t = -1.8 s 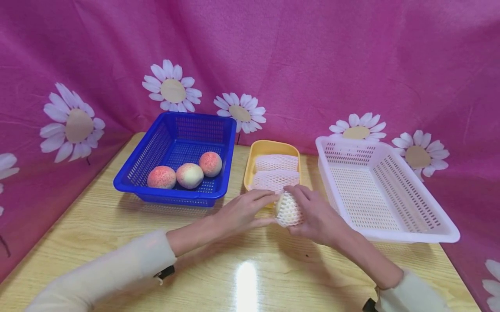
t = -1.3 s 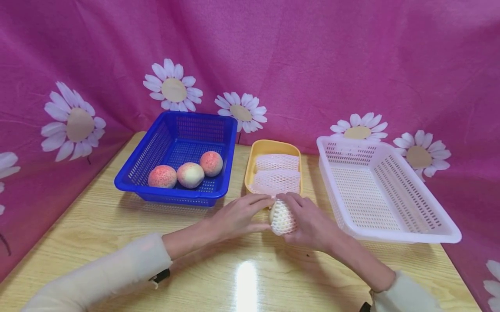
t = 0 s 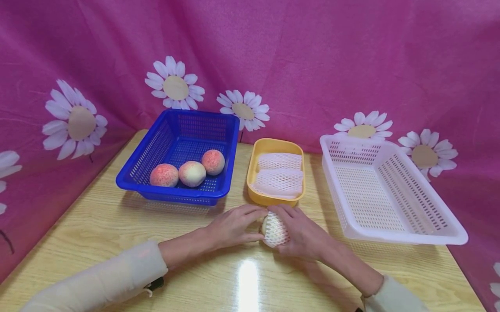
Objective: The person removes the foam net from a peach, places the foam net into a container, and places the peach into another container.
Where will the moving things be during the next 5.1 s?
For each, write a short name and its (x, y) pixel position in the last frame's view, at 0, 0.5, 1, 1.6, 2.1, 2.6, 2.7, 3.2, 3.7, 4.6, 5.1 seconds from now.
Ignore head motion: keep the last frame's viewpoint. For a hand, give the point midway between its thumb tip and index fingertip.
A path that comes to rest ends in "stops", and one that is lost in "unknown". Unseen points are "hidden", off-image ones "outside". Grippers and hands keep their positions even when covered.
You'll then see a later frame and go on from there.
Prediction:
pale yellow and pink peach: (278, 230) (278, 229) (280, 226) (284, 222) stops
white foam net sleeve: (276, 230) (276, 229) (279, 226) (286, 222) stops
right hand: (274, 225) (273, 225) (277, 223) (293, 224) (302, 227) (311, 234) (312, 235) (319, 239) (323, 244) (305, 229) (296, 222)

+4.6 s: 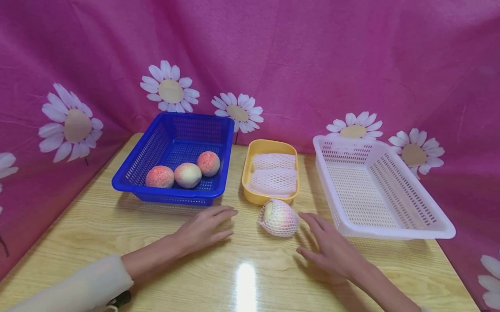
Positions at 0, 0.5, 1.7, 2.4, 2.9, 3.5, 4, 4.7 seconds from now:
pale yellow and pink peach: (280, 218) (280, 218) (277, 217) (273, 220) (274, 220) (279, 199) (279, 193) (277, 188)
white foam net sleeve: (281, 219) (281, 219) (276, 218) (273, 220) (274, 220) (281, 200) (283, 194) (283, 189)
left hand: (239, 219) (252, 212) (267, 210) (266, 201) (263, 200) (265, 187) (269, 186) (274, 184)
right hand: (299, 227) (290, 220) (278, 216) (274, 218) (277, 218) (284, 199) (286, 191) (286, 186)

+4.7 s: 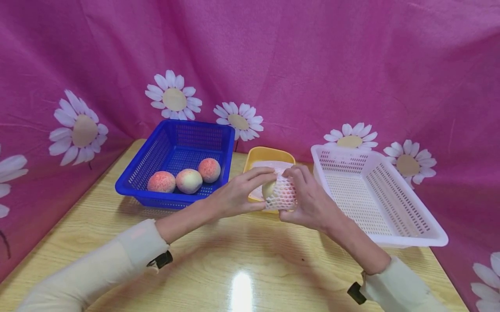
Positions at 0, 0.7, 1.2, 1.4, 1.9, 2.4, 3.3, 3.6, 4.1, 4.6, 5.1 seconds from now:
pale yellow and pink peach: (277, 192) (265, 191) (253, 180) (247, 176) (235, 171) (226, 168) (209, 161) (205, 157) (199, 154) (192, 154) (188, 153)
white foam net sleeve: (283, 193) (276, 193) (279, 178) (276, 170) (269, 165) (262, 172) (258, 181) (258, 180) (259, 179) (260, 176) (269, 173)
left hand: (274, 189) (267, 193) (256, 182) (251, 179) (240, 174) (231, 170) (214, 162) (211, 160) (205, 157) (199, 156) (196, 155)
right hand: (285, 192) (278, 191) (282, 179) (284, 172) (278, 168) (270, 176) (266, 184) (264, 184) (264, 183) (259, 175) (249, 167)

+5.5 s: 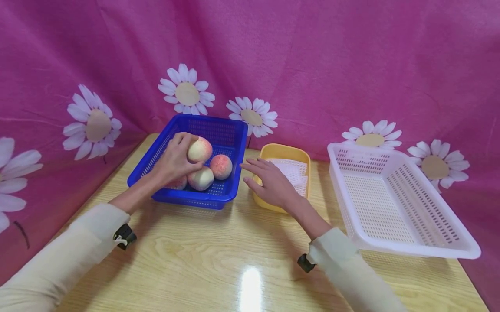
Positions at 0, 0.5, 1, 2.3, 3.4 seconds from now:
pale yellow and pink peach: (198, 150) (197, 153) (196, 153) (192, 156) (190, 160)
right hand: (246, 171) (230, 183) (224, 188) (223, 193) (223, 194)

